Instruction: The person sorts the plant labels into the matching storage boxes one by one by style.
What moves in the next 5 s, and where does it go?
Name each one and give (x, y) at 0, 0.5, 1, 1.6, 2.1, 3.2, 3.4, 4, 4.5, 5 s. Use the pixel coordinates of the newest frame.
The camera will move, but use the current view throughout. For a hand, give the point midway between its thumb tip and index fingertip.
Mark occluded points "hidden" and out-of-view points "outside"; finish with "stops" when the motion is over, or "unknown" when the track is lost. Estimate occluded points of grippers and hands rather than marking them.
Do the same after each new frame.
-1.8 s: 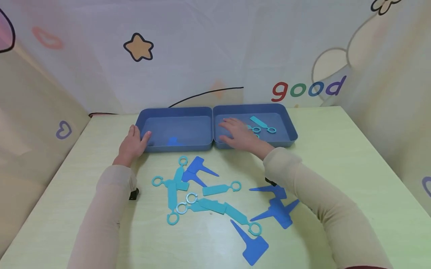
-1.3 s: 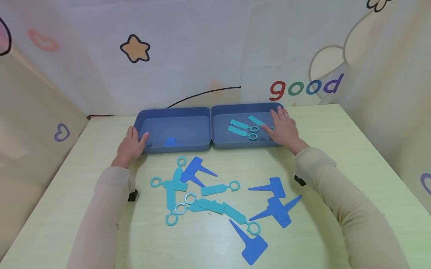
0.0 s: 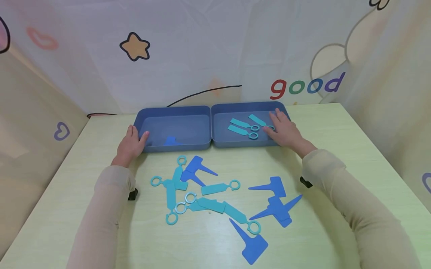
teal ring-top plant label: (219, 188) (219, 188) (219, 188) (219, 189) (222, 185) (224, 190) (224, 190) (225, 191) (225, 191) (226, 175)
right hand: (266, 122) (237, 154) (232, 178) (234, 182) (237, 182) (241, 185) (241, 187) (242, 189) (241, 183) (242, 170)

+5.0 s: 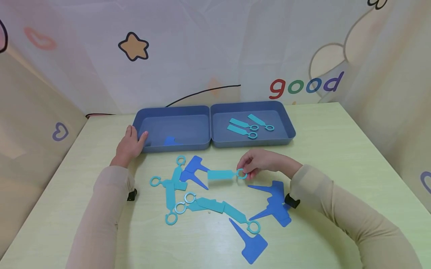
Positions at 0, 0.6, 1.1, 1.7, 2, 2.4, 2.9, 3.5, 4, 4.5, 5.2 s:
teal ring-top plant label: (226, 175) (233, 128) (244, 112) (249, 120) stops
right hand: (241, 170) (248, 131) (255, 122) (259, 125) (260, 127) (266, 122) (242, 130) (218, 182) (215, 199) (219, 196) (222, 193)

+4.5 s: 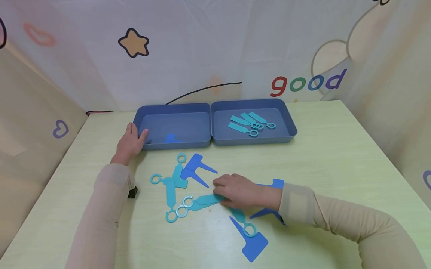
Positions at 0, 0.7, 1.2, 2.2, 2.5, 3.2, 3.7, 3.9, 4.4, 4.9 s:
teal ring-top plant label: (205, 200) (207, 199) (210, 200) (223, 129) (232, 116) (246, 117) (246, 120) stops
right hand: (220, 195) (223, 191) (225, 187) (238, 130) (246, 119) (258, 118) (256, 123) (256, 125) (248, 124) (224, 151)

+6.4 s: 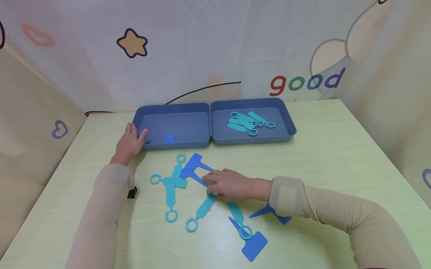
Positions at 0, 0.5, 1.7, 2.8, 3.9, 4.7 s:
teal ring-top plant label: (203, 209) (204, 210) (203, 209) (205, 194) (229, 123) (248, 114)
right hand: (215, 193) (214, 192) (215, 191) (219, 181) (243, 122) (258, 116)

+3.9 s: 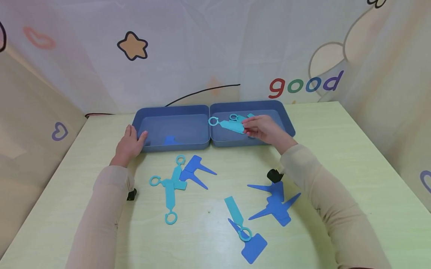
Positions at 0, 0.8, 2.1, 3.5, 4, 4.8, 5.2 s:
teal ring-top plant label: (228, 125) (247, 116) (246, 122) stops
right hand: (242, 124) (258, 118) (257, 122) (230, 193) (230, 196) (231, 196) (234, 194)

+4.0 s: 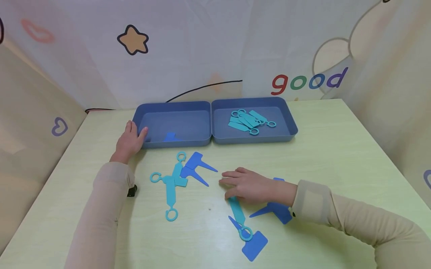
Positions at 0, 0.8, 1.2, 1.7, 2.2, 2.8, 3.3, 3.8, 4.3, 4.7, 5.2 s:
teal ring-top plant label: (238, 214) (234, 215) (229, 211) (226, 208) (226, 203) (227, 188) (226, 150) (235, 122) (245, 114) (247, 115) (248, 120)
right hand: (232, 193) (232, 193) (235, 192) (238, 192) (239, 188) (239, 175) (241, 146) (248, 124) (255, 116) (257, 118) (257, 121)

